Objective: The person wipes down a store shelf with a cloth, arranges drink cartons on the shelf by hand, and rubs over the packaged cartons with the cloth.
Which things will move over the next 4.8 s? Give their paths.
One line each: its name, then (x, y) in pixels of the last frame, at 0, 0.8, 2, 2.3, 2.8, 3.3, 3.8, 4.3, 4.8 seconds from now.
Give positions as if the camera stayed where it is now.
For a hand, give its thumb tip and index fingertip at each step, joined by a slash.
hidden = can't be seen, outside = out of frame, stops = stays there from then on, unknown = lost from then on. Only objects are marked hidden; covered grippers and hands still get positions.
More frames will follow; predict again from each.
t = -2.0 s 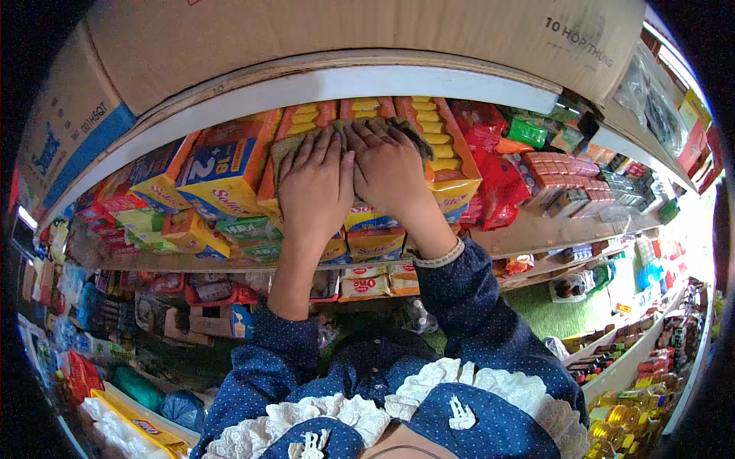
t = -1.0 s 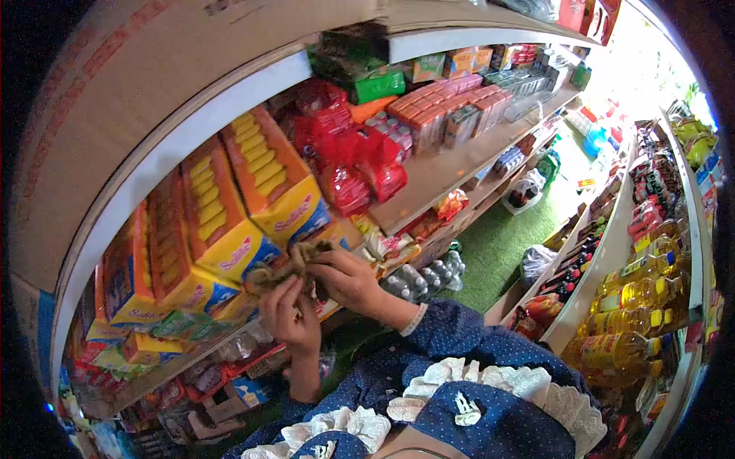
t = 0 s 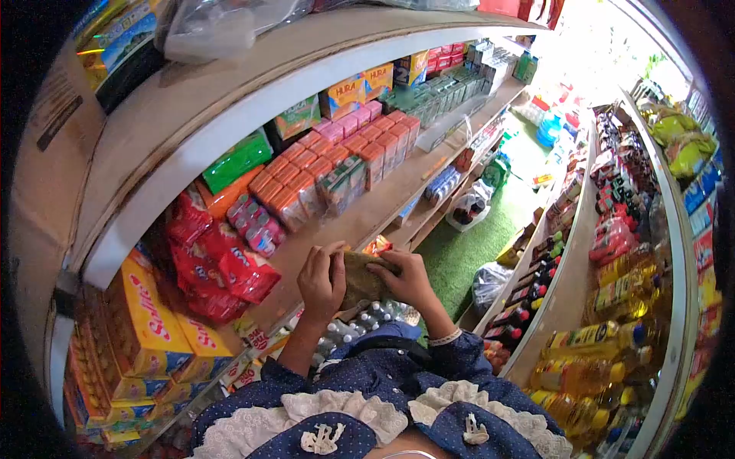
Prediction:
olive green cloth: (361, 279) (404, 176) (404, 176) (404, 176) (404, 176) (404, 176) (404, 176) (404, 176) hidden
orange drink carton pack: (389, 148) (389, 148) (438, 102) stops
orange drink carton pack: (373, 131) (373, 131) (373, 131) (373, 131) (373, 131) (377, 136) (378, 140) (419, 84) (444, 100)
left hand: (339, 254)/(342, 244) (366, 184)/(366, 174) (429, 119)/(418, 103) (426, 122)/(416, 107) (427, 127)/(417, 111) (371, 157)/(362, 134) (368, 155)/(363, 133) (416, 98)/(417, 72) (443, 111)/(444, 94)
right hand: (369, 267)/(381, 265) (411, 156)/(407, 146) (451, 103)/(447, 88) (449, 108)/(445, 93) (448, 111)/(442, 95) (404, 130)/(392, 113) (400, 134)/(387, 119) (436, 86)/(431, 66) (458, 104)/(452, 87)

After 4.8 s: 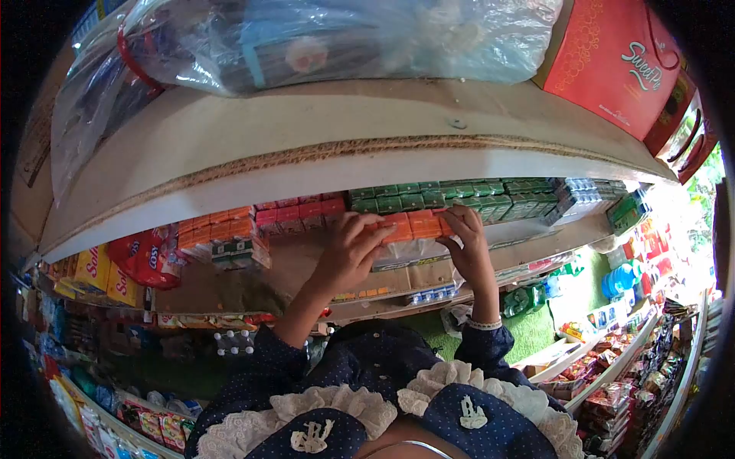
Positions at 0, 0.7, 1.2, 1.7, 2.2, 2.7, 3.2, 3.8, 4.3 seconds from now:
olive green cloth: hidden hidden hidden hidden (245, 293) (232, 310) (196, 251) (222, 266) (241, 298)
orange drink carton pack: (409, 227) (409, 241) stops
green and white carton pack: (240, 254) (240, 254) (240, 254) (240, 254) (240, 254) (240, 254) (240, 254) (239, 270) (239, 282)
left hand: (380, 249)/(393, 226) (381, 251)/(342, 222) (370, 249)/(354, 227) (361, 253)/(343, 231) (247, 298)/(229, 281) (241, 311)/(234, 297) (200, 257)/(186, 243) (231, 261)/(225, 258) (255, 310)/(245, 287)
right hand: (440, 241)/(440, 213) (437, 231)/(456, 208) (441, 229)/(451, 212) (441, 230)/(451, 212) (269, 298)/(268, 282) (260, 316)/(267, 304) (241, 238)/(241, 222) (252, 271)/(242, 248) (264, 318)/(252, 294)

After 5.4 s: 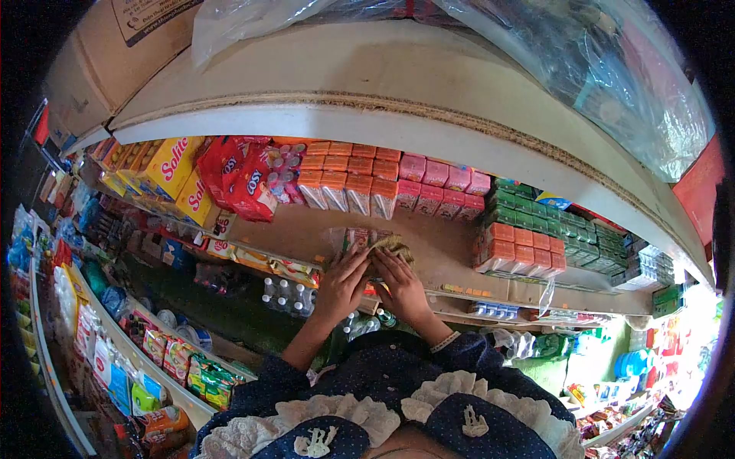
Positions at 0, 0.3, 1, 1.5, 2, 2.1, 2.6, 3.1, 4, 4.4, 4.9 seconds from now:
olive green cloth: (388, 250) (373, 233) (370, 229) (369, 279) (292, 267) (292, 263) (372, 235) (360, 235) (261, 190) (255, 191) (338, 160)
green and white carton pack: (356, 241) (373, 260) (368, 258) (366, 242) (363, 247) (361, 246) (387, 268) (379, 254) (289, 208) (285, 210) (279, 255)
left hand: (366, 278)/(369, 261) (364, 242)/(367, 222) (372, 273)/(365, 228) (360, 288)/(363, 278) (262, 270)/(270, 258) (269, 269)/(273, 254) (392, 268)/(390, 240) (372, 227)/(363, 214) (255, 183)/(247, 182) (257, 195)/(245, 189) (332, 188)/(330, 172)
right hand: (379, 282)/(375, 256) (380, 245)/(371, 221) (371, 274)/(369, 222) (378, 288)/(374, 268) (378, 280)/(367, 253) (377, 274)/(367, 249) (387, 254)/(385, 243) (378, 267)/(378, 233) (395, 273)/(388, 260) (388, 280)/(383, 268) (388, 205)/(382, 180)

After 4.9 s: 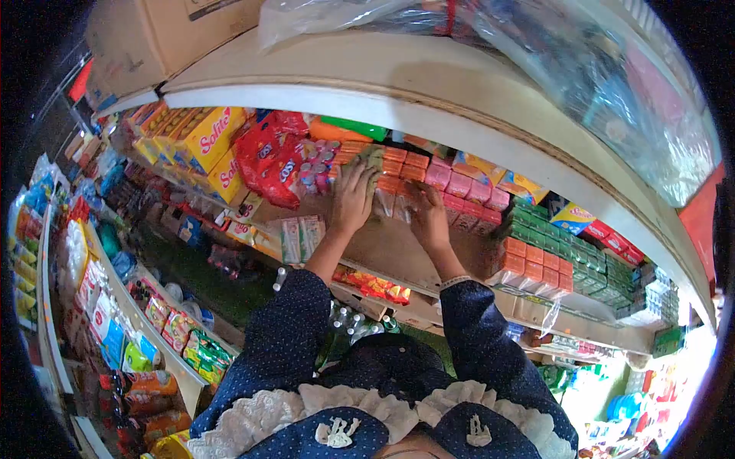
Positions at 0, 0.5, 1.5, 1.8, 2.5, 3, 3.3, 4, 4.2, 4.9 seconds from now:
olive green cloth: (370, 158) (282, 242) hidden hidden hidden (301, 333) (254, 283) (271, 240) (274, 242) (259, 231)
green and white carton pack: (301, 239) hidden hidden hidden hidden (288, 319) (253, 250) (275, 216) stops
left hand: (361, 184)/(361, 169) (288, 255)/(288, 246) (278, 308)/(282, 302) (307, 290)/(311, 284) (310, 290)/(314, 283) (273, 326)/(279, 316) (229, 272)/(239, 257) (258, 220)/(259, 221) (254, 222)/(257, 222) (239, 214)/(241, 214)
right hand: (411, 207)/(408, 182) (410, 203)/(408, 184) (408, 207)/(421, 181) (435, 193)/(450, 171) (425, 200)/(440, 176) (397, 210)/(392, 189) (234, 345)/(216, 309) (438, 282)/(437, 273) (441, 275)/(442, 272) (430, 265)/(438, 258)

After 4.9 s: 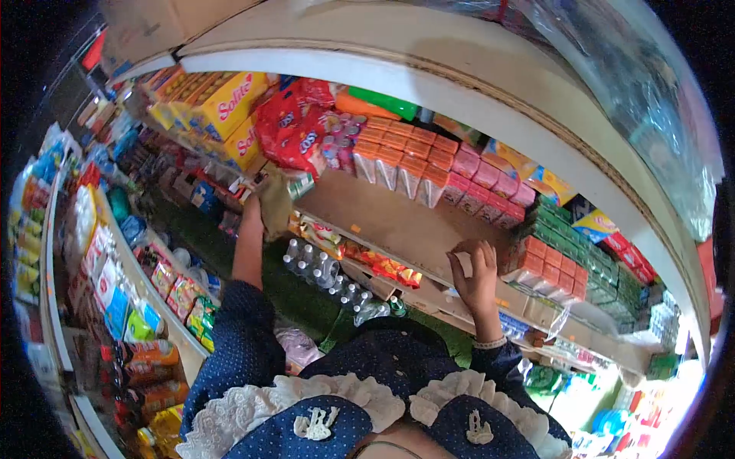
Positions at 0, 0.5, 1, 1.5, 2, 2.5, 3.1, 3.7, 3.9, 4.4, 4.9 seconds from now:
olive green cloth: (274, 202) (262, 180) (296, 227) (321, 232) (349, 226) (402, 282) (428, 225) (409, 219) (412, 223) (413, 211) (409, 239)
orange drink carton pack: (400, 172) (400, 172) (401, 171) (412, 206) (409, 236) stops
left hand: (254, 183)/(257, 184) (257, 168)/(261, 157) (274, 211)/(289, 207) (293, 212)/(316, 202) (337, 213)/(335, 205) (395, 243)/(409, 246) (397, 236)/(387, 216) (404, 221)/(407, 198) (406, 238)/(409, 211) (415, 207)/(413, 185) (402, 255)/(409, 234)
right hand: (451, 255)/(460, 250) (469, 274)/(475, 269) (438, 205)/(448, 180) (445, 226)/(457, 208) (444, 275)/(443, 262) (423, 285)/(432, 253) (453, 247)/(460, 233) (412, 231)/(426, 205) (412, 248)/(424, 217) (408, 224)/(427, 194) (412, 271)/(425, 237)

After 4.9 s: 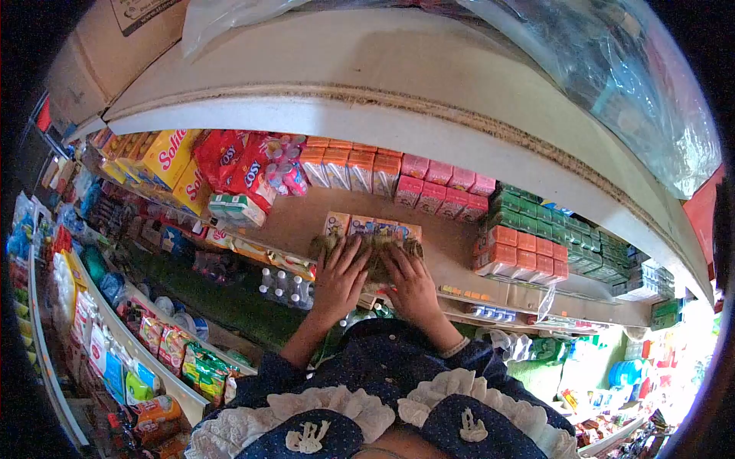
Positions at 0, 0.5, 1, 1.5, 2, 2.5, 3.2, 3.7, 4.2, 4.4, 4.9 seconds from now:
olive green cloth: (370, 255) (374, 240) (377, 229) (368, 255) (375, 230) (367, 258) (367, 239) (368, 230) (369, 242) (367, 250) (374, 225)
left hand: (365, 273)/(368, 249) (372, 252)/(373, 227) (375, 234)/(376, 210) (364, 278)/(364, 251) (373, 234)/(373, 209) (366, 281)/(365, 250) (366, 263)/(363, 232) (371, 238)/(361, 225) (366, 255)/(364, 226) (366, 266)/(363, 235) (373, 220)/(371, 195)
right hand: (379, 287)/(385, 250) (377, 265)/(388, 230) (371, 253)/(388, 218) (371, 290)/(385, 254) (379, 238)/(388, 211) (373, 284)/(385, 254) (374, 255)/(383, 227) (370, 242)/(379, 214) (368, 266)/(381, 233) (368, 276)/(381, 243) (373, 232)/(387, 208)

